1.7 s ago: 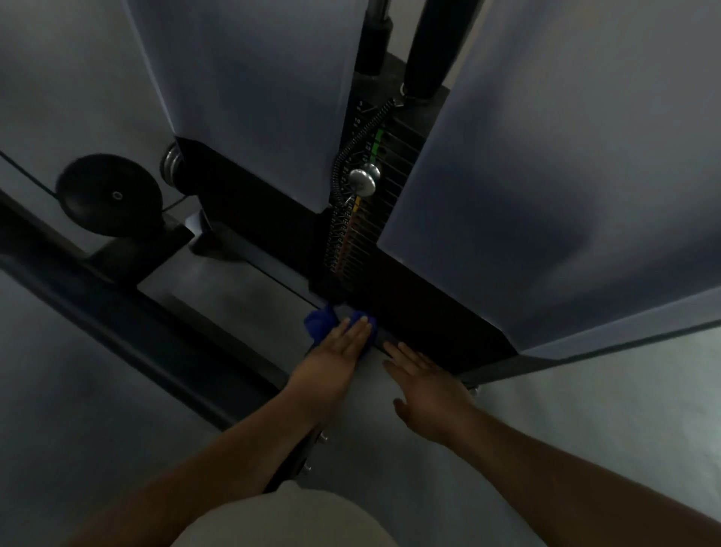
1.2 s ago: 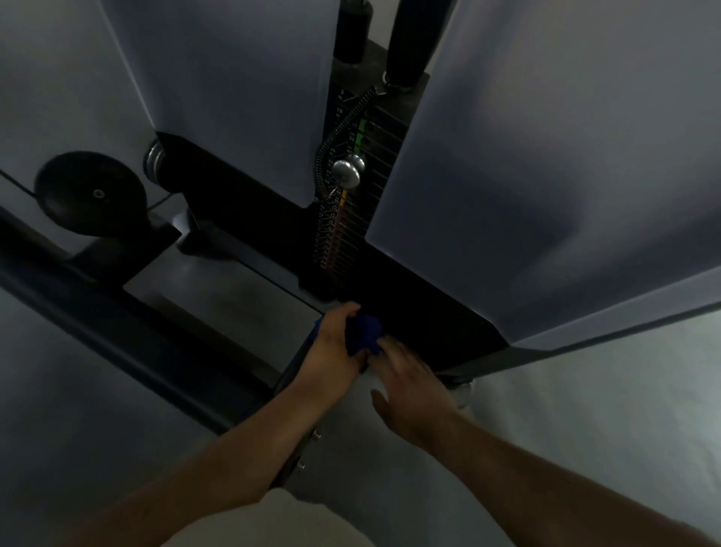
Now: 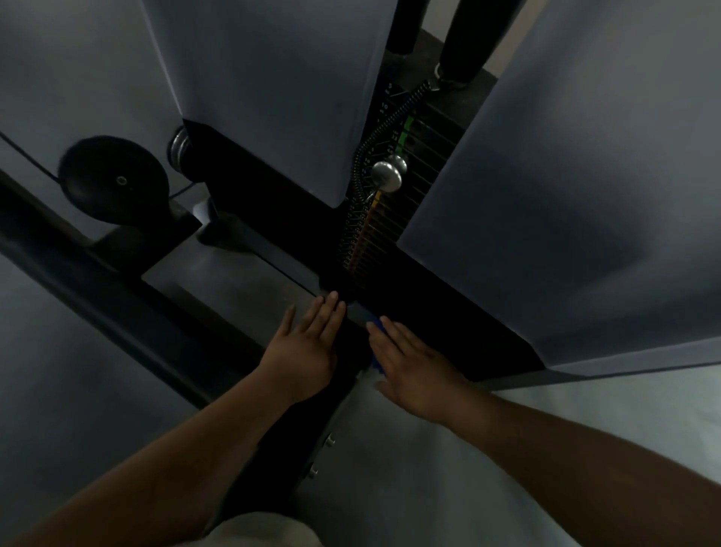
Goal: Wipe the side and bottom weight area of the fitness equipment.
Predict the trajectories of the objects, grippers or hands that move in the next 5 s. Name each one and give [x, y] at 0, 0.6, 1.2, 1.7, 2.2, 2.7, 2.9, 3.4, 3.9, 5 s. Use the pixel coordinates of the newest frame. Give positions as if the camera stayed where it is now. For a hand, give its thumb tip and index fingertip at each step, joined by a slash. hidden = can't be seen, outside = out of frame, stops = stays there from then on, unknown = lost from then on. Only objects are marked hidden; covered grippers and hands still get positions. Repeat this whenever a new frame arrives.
blue cleaning cloth: [377, 343] [374, 334] [435, 373] [437, 399] [379, 361] [337, 336] [325, 329] [297, 310] [270, 293] hidden
left hand: [333, 350]/[338, 303] [352, 354]/[338, 305] [342, 362]/[334, 318] [341, 361]/[328, 315] [319, 329]/[305, 286] [291, 303]/[286, 259] [290, 307]/[284, 259] [253, 284]/[245, 240] [230, 270]/[224, 226] [168, 240]/[155, 186]
right hand: [385, 370]/[378, 329] [386, 359]/[372, 333] [451, 400]/[441, 379] [447, 395]/[432, 363] [391, 360]/[379, 351] [354, 338]/[345, 330] [319, 310]/[306, 298] [294, 302]/[288, 298] [284, 297]/[279, 292] [214, 250]/[209, 231]

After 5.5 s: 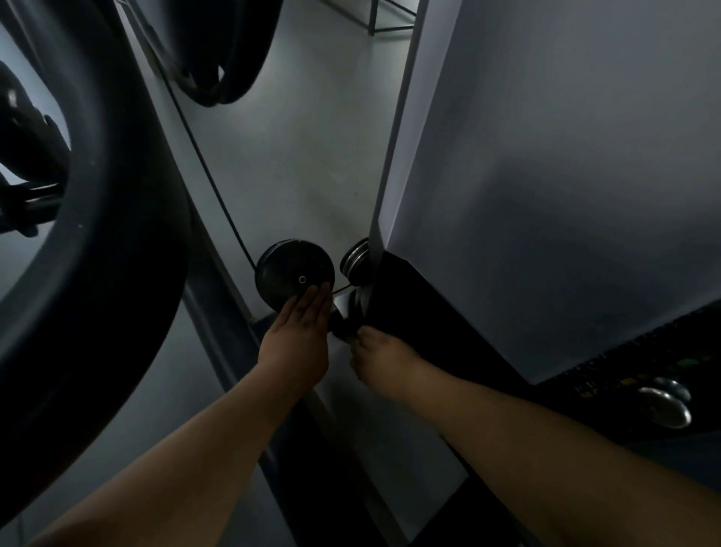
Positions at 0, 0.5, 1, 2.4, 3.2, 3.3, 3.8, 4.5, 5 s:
blue cleaning cloth: hidden [332, 333] [310, 282] [275, 280] [288, 310] [298, 305] [345, 280] [349, 288] [351, 294]
left hand: [319, 338]/[329, 289] [299, 324]/[289, 263] [309, 324]/[292, 263] [259, 312]/[251, 251] [283, 323]/[269, 267] [284, 322]/[271, 266] [298, 334]/[295, 274] [289, 338]/[293, 281] [286, 346]/[289, 284]
right hand: [366, 363]/[371, 343] [344, 345]/[339, 333] [323, 289]/[319, 257] [275, 313]/[267, 259] [285, 326]/[298, 275] [299, 319]/[300, 269] [346, 313]/[342, 305] [343, 282]/[342, 251] [348, 319]/[340, 295]

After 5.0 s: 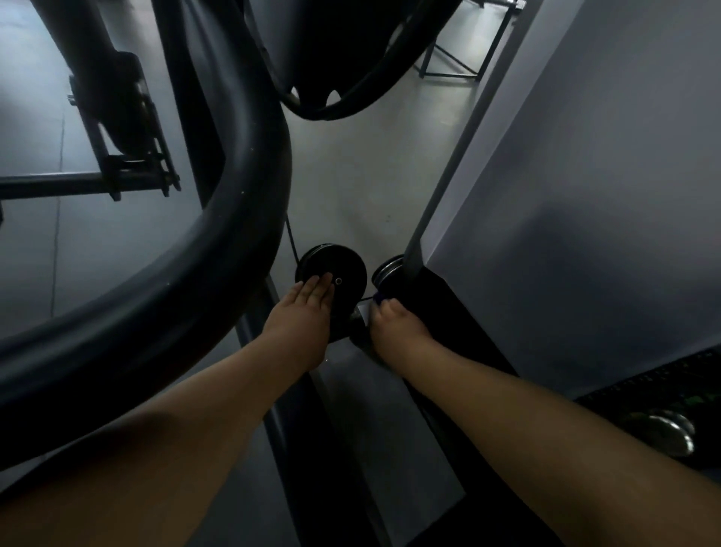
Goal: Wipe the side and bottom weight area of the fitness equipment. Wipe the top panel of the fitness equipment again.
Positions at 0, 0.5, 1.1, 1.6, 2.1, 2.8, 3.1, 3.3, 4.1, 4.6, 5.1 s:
blue cleaning cloth: [381, 301] [386, 319] [395, 347] [577, 311] hidden hidden hidden hidden hidden hidden hidden
left hand: [315, 337]/[327, 281] [317, 337]/[331, 282] [363, 324]/[363, 281] [549, 293]/[576, 186] unknown
right hand: [375, 324]/[370, 301] [380, 311]/[376, 288] [410, 333]/[404, 314] [621, 332]/[589, 297] unknown

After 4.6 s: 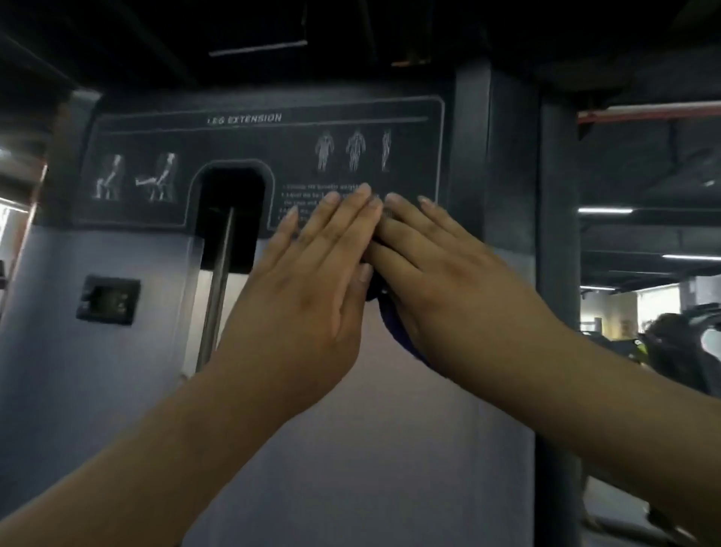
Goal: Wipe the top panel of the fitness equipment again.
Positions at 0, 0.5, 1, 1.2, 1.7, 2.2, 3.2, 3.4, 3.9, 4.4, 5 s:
blue cleaning cloth: [394, 318] [395, 117] [439, 89] [426, 91] [431, 47] [342, 128] [221, 113] [224, 114] [202, 104] [276, 118] [409, 82]
left hand: [355, 270]/[366, 206] [379, 74]/[368, 40] [407, 67]/[391, 88] [407, 80]/[384, 108] [407, 81]/[383, 108] [291, 86]/[284, 116] [244, 84]/[246, 102] [239, 87]/[240, 103] [236, 90]/[240, 99] [238, 83]/[241, 103] [346, 43]/[345, 83]
right hand: [395, 280]/[369, 232] [403, 100]/[386, 63] [429, 60]/[405, 76] [411, 61]/[383, 73] [434, 46]/[396, 50] [350, 124]/[320, 116] [239, 124]/[222, 114] [243, 122]/[223, 112] [221, 105]/[200, 105] [294, 125]/[273, 115] [412, 72]/[401, 82]

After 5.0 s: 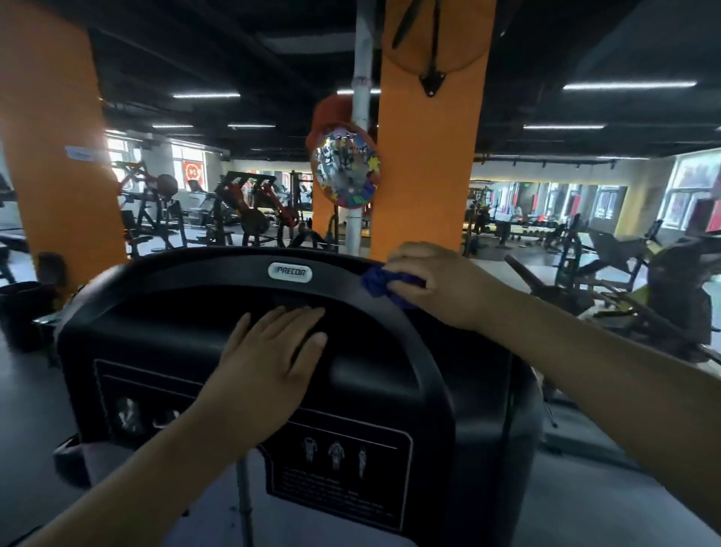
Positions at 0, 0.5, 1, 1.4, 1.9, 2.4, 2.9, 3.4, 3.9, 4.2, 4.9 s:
blue cleaning cloth: [390, 284] [463, 293] [485, 305] [468, 294] [469, 296] [461, 293] [462, 294] [415, 274] [396, 259] [371, 250] [277, 236]
left hand: [315, 331]/[320, 302] [487, 317]/[443, 278] [491, 331]/[437, 298] [490, 335]/[441, 299] unknown
right hand: [392, 282]/[382, 271] [470, 290]/[454, 284] [495, 306]/[479, 300] [478, 298]/[462, 296] [477, 297]/[457, 269] [464, 288]/[450, 273] [468, 295]/[451, 285] [415, 273]/[403, 262] [403, 267]/[387, 258] [374, 253]/[364, 250] [279, 239]/[270, 238]

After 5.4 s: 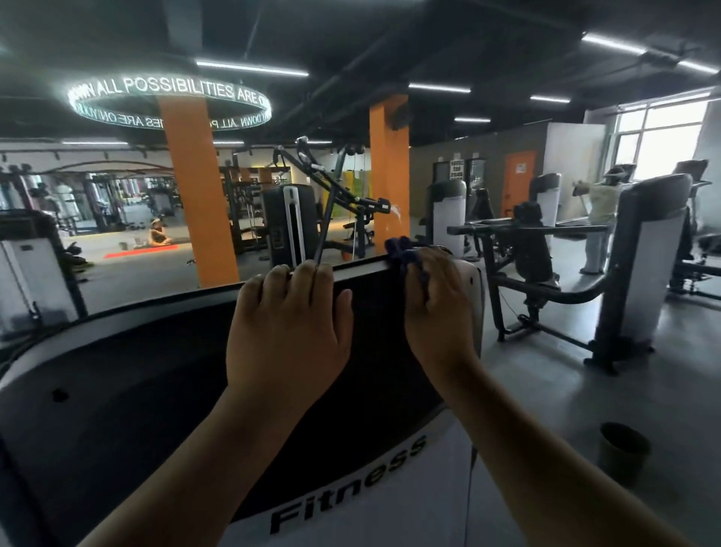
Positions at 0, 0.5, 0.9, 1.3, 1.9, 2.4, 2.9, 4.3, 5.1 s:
blue cleaning cloth: [404, 255] [449, 261] [452, 294] [430, 343] [434, 325] [368, 357] [288, 402] [73, 520] outside
left hand: [339, 292]/[313, 273] [414, 298]/[384, 259] [424, 302]/[414, 259] [415, 339]/[409, 293] [363, 375]/[343, 330] [316, 393]/[287, 345] [247, 418]/[215, 371] [40, 515]/[4, 463] outside
right hand: [414, 265]/[410, 252] [460, 280]/[456, 257] [453, 318]/[461, 284] [430, 343]/[429, 317] [441, 329]/[442, 294] [380, 353]/[379, 309] [316, 391]/[294, 356] [104, 495]/[39, 467] outside

